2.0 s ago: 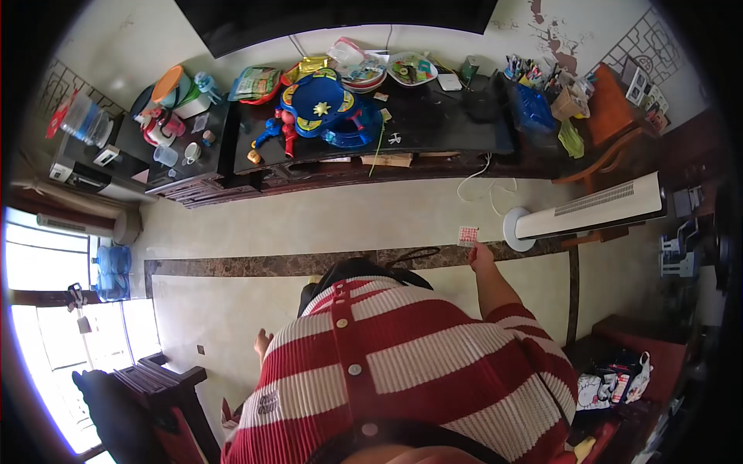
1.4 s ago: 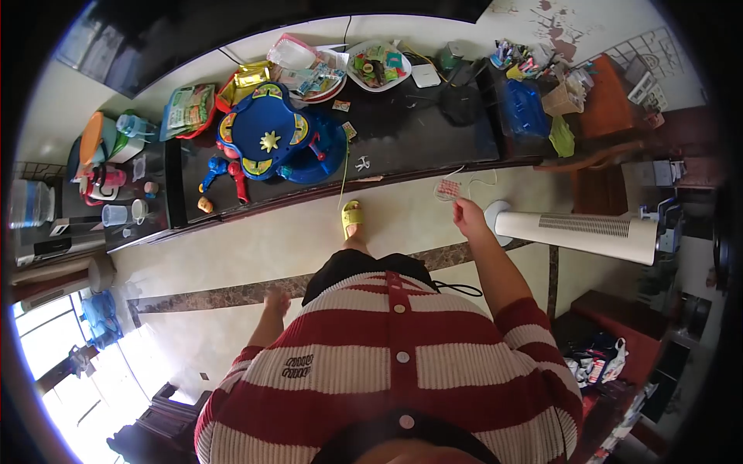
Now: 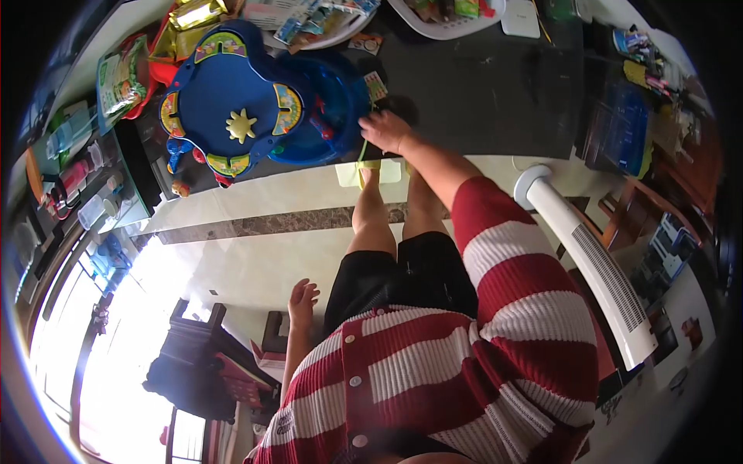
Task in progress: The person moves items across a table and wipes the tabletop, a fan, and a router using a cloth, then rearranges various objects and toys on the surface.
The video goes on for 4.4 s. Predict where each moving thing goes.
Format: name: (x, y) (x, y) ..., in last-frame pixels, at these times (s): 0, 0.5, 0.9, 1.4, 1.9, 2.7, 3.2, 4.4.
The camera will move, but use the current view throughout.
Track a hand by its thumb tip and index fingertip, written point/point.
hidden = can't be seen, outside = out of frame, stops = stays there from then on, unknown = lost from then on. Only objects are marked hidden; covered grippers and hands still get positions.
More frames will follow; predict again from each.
thin green plastic strip: (363, 147) (435, 118) (463, 74) stops
green cleaning cloth: (644, 132) (644, 132) (644, 132) (644, 132) (644, 132) (641, 161) (650, 166) (650, 119)
woven wicker basket: (666, 133) (666, 133) (666, 133) (666, 133) (666, 133) (666, 133) (666, 130) (676, 169)
left hand: (310, 286)/(309, 279) (308, 281)/(307, 272) (305, 280)/(305, 273) (348, 221)/(344, 212) (565, 204)/(553, 190) (671, 190)/(678, 170) (674, 156)/(688, 150) (683, 198)/(698, 174)
right hand: (371, 135)/(372, 134) (408, 99)/(402, 94) (428, 87)/(428, 87) (575, 191)/(570, 190) (644, 179)/(636, 178) (650, 151)/(656, 155) (657, 161)/(661, 165) (652, 115)/(657, 112)

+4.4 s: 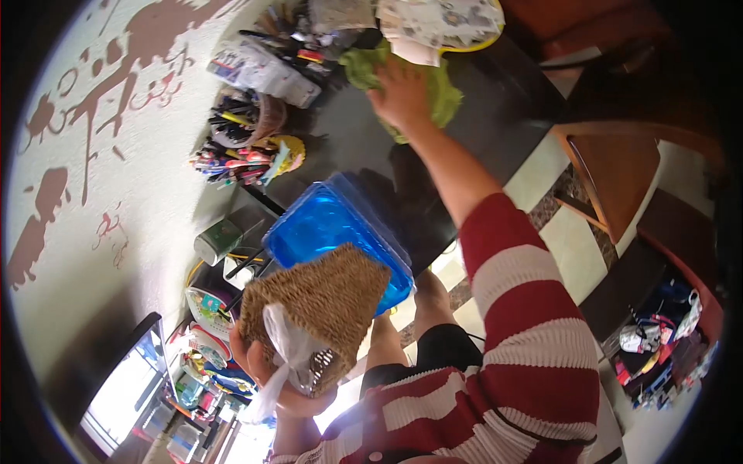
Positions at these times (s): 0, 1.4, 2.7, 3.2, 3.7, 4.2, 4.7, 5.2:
green cleaning cloth: (404, 88) (510, 149) (417, 209) (417, 209) (417, 209) (417, 209) (417, 209) (492, 123)
woven wicker basket: (313, 316) (541, 56) stops
clear plastic box with blue lid: (337, 238) (337, 238) (362, 271) (365, 265) (360, 270) (373, 152) (430, 183) (373, 131)
left hand: (339, 372)/(260, 338) (448, 232)/(399, 183) (333, 317)/(337, 270) (322, 314)/(333, 269) (341, 312)/(350, 263) (359, 194)/(356, 161) (394, 209)/(394, 174) (369, 162)/(354, 139)
right hand: (376, 103)/(378, 78) (490, 158)/(510, 145) (386, 222)/(386, 203) (422, 214)/(421, 194) (421, 266)/(418, 229) (439, 111)/(433, 107) (487, 190)/(486, 175) (457, 97)/(473, 77)

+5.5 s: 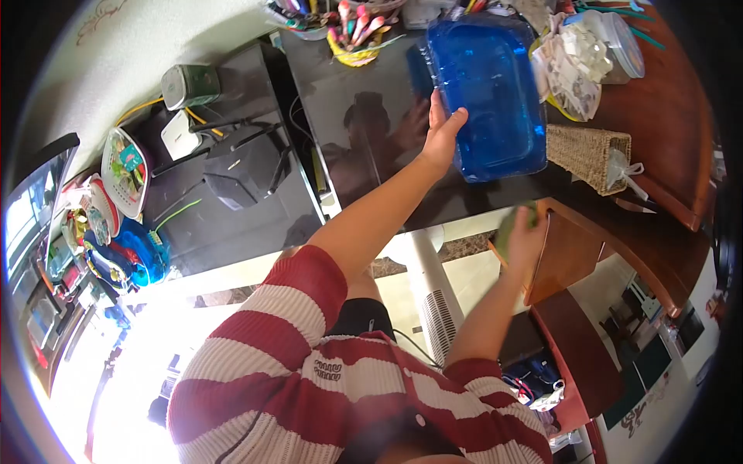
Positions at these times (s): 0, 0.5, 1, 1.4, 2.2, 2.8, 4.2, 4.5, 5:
green cleaning cloth: (512, 231) (355, 121) (342, 114) (399, 107) (369, 220) (364, 220) (417, 243) (478, 206) (383, 286)
clear plastic box with blue lid: (488, 99) (484, 131) stops
left hand: (459, 114)/(436, 94) (308, 277)/(302, 253) (296, 298)/(289, 278) (294, 296)/(289, 276) (275, 275)/(271, 260) (247, 274)/(245, 261) (384, 260)/(404, 247) (388, 264)/(405, 240) (385, 259)/(400, 247)
right hand: (518, 205)/(537, 208) (313, 136)/(307, 111) (305, 111)/(310, 85) (367, 91)/(379, 73) (344, 223)/(340, 203) (350, 225)/(360, 209) (409, 235)/(430, 237) (500, 192)/(507, 189) (390, 274)/(389, 275)

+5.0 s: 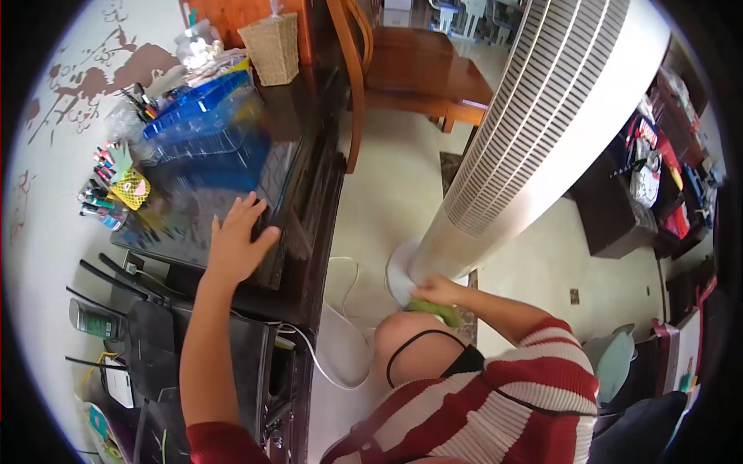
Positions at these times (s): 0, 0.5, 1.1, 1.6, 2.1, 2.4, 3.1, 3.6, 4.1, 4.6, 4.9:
green cleaning cloth: (434, 310) (553, 223) (503, 251) (479, 235) (461, 240) (451, 229) (430, 249) (317, 210) (337, 139) (321, 205) (329, 151)
white tower fan: (528, 133) (536, 138) (521, 155) (536, 131) (519, 127) (505, 120) (483, 131) stops
left hand: (275, 233)/(264, 205) (507, 253)/(451, 204) (482, 221)/(441, 196) (471, 171)/(461, 162) (454, 151)/(464, 157) (448, 141)/(460, 149) (411, 176)/(404, 154) (294, 253)/(270, 212) stops
right hand: (411, 291)/(422, 297) (526, 219)/(520, 187) (508, 230)/(501, 214) (476, 229)/(490, 203) (454, 230)/(482, 202) (449, 220)/(478, 197) (435, 226)/(444, 223) (312, 209)/(312, 194) (331, 123)/(331, 114) (317, 202)/(306, 189) (328, 146)/(326, 144)

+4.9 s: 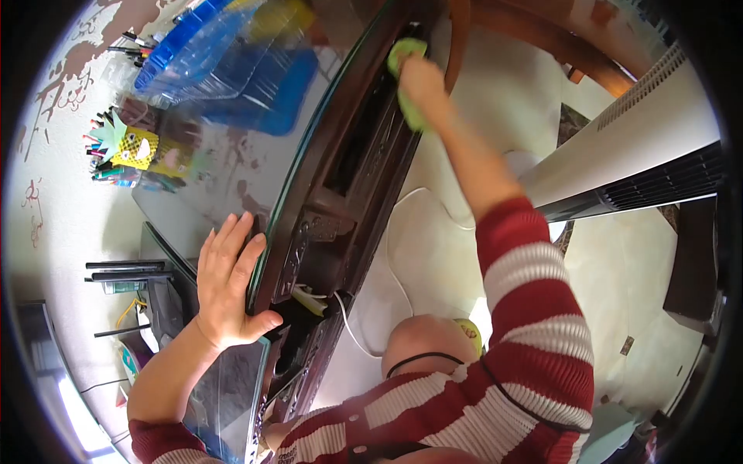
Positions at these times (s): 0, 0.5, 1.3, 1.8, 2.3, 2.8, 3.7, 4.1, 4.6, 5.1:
green cleaning cloth: (407, 79) (379, 130) (421, 41) (378, 214) (427, 40) (401, 47) (400, 59) (339, 212) (311, 251) (315, 210)
left hand: (287, 318)/(259, 234) (284, 316)/(258, 234) (283, 317)/(260, 235) (285, 325)/(259, 238) (278, 319)/(258, 239) (276, 316)/(258, 239) (271, 313)/(260, 238) (269, 321)/(257, 238) (260, 322)/(253, 237) (255, 324)/(255, 241)
right hand: (406, 73)/(404, 67) (374, 145)/(377, 140) (419, 29)/(419, 26) (360, 183)/(352, 171) (418, 32)/(416, 17) (397, 28)/(399, 24) (398, 16)/(397, 18) (329, 183)/(329, 148) (291, 269)/(290, 241) (321, 233)/(318, 228)

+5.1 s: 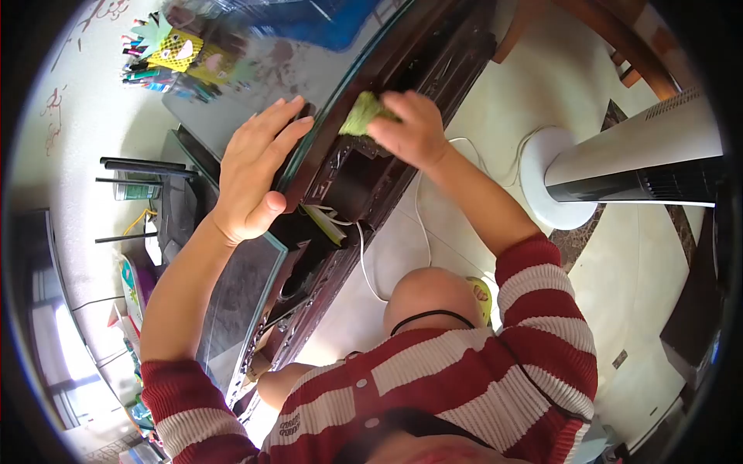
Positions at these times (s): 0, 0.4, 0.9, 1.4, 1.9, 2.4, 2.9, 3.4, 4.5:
green cleaning cloth: (368, 114) (438, 137) (445, 69) (458, 47) (460, 50) (459, 53) (460, 52) (458, 59) (415, 107)
right hand: (369, 139)/(368, 132) (430, 118)/(438, 107) (446, 16)/(438, 12) outside/(435, 6) outside/(439, 13) outside/(439, 14) outside/(438, 16) (443, 8)/(432, 15) (420, 110)/(431, 91)

